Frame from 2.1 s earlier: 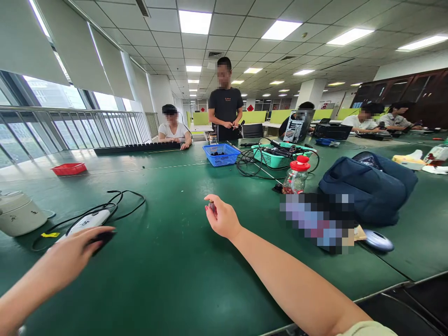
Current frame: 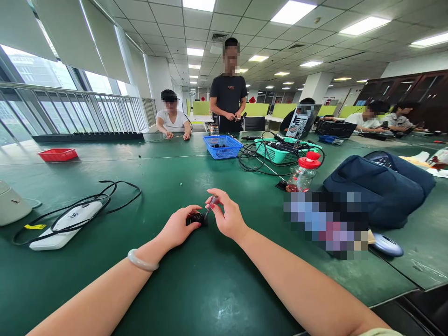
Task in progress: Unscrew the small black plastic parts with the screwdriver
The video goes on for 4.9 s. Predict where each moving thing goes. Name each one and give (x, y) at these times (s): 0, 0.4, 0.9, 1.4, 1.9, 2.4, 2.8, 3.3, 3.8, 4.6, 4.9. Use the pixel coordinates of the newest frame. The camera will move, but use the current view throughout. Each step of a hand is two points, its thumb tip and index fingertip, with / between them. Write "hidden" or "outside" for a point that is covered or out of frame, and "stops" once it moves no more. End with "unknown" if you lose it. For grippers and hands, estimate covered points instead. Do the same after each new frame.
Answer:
small screwdriver: (209, 207) (213, 200) (214, 198) (218, 198) (219, 199) (218, 200) (217, 201) (218, 201) (216, 199) (216, 201) (213, 209)
right hand: (213, 204)/(207, 192) (217, 200)/(215, 189) (217, 195)/(215, 185) (223, 190)/(226, 183) (223, 190)/(227, 186) (219, 194)/(223, 188) (219, 193)/(222, 191) (218, 193)/(221, 195) (216, 193)/(219, 193) (218, 191)/(221, 192) (211, 198)/(215, 197)

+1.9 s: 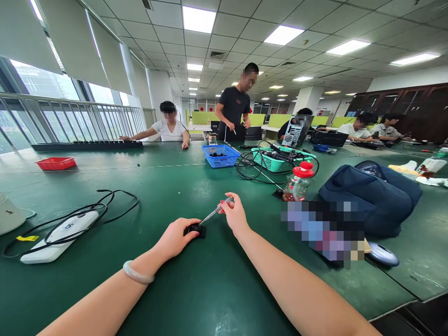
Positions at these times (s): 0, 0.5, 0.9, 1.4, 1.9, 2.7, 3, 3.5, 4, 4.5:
small screwdriver: (217, 209) (216, 210) (215, 212) (216, 212) (214, 210) (213, 211) (211, 219) (211, 214) stops
right hand: (221, 200)/(225, 196) (217, 204)/(221, 198) (217, 203)/(220, 201) (216, 203)/(219, 205) (214, 203)/(217, 203) (216, 202)/(219, 203) (209, 208)/(213, 208) (212, 210)/(212, 204) (211, 215)/(208, 205) (209, 217)/(205, 209)

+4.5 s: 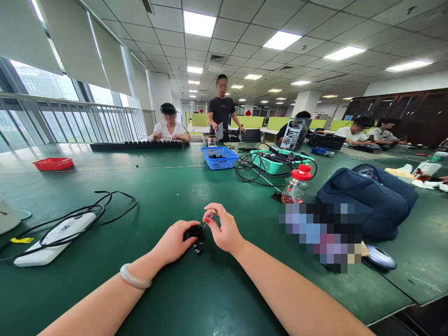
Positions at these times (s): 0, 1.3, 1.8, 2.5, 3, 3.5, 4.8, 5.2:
small screwdriver: (209, 217) (209, 217) (211, 215) (209, 215) (201, 223) (206, 215) (201, 220) (207, 219)
right hand: (208, 219)/(204, 211) (208, 217)/(206, 209) (209, 213)/(210, 204) (211, 214)/(206, 205) (203, 224)/(194, 217) (207, 217)/(201, 208) (201, 222)/(195, 213) (209, 221)/(201, 210)

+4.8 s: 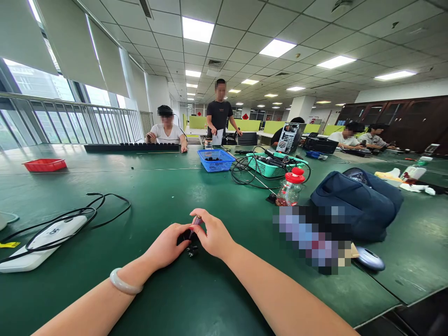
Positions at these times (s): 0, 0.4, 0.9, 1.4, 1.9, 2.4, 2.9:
small screwdriver: (195, 223) (201, 222) (200, 219) (201, 217) (209, 213) stops
left hand: (189, 240)/(194, 235) (188, 241)/(196, 229) (189, 240)/(195, 226) (190, 237)/(196, 225) (176, 226)/(186, 215) (182, 228)/(181, 227) (198, 248)/(201, 232)
right hand: (195, 225)/(189, 216) (202, 224)/(195, 213) (200, 220)/(193, 210) (201, 219)/(194, 207) (210, 214)/(209, 201) (210, 212)/(207, 201) (207, 213)/(204, 203)

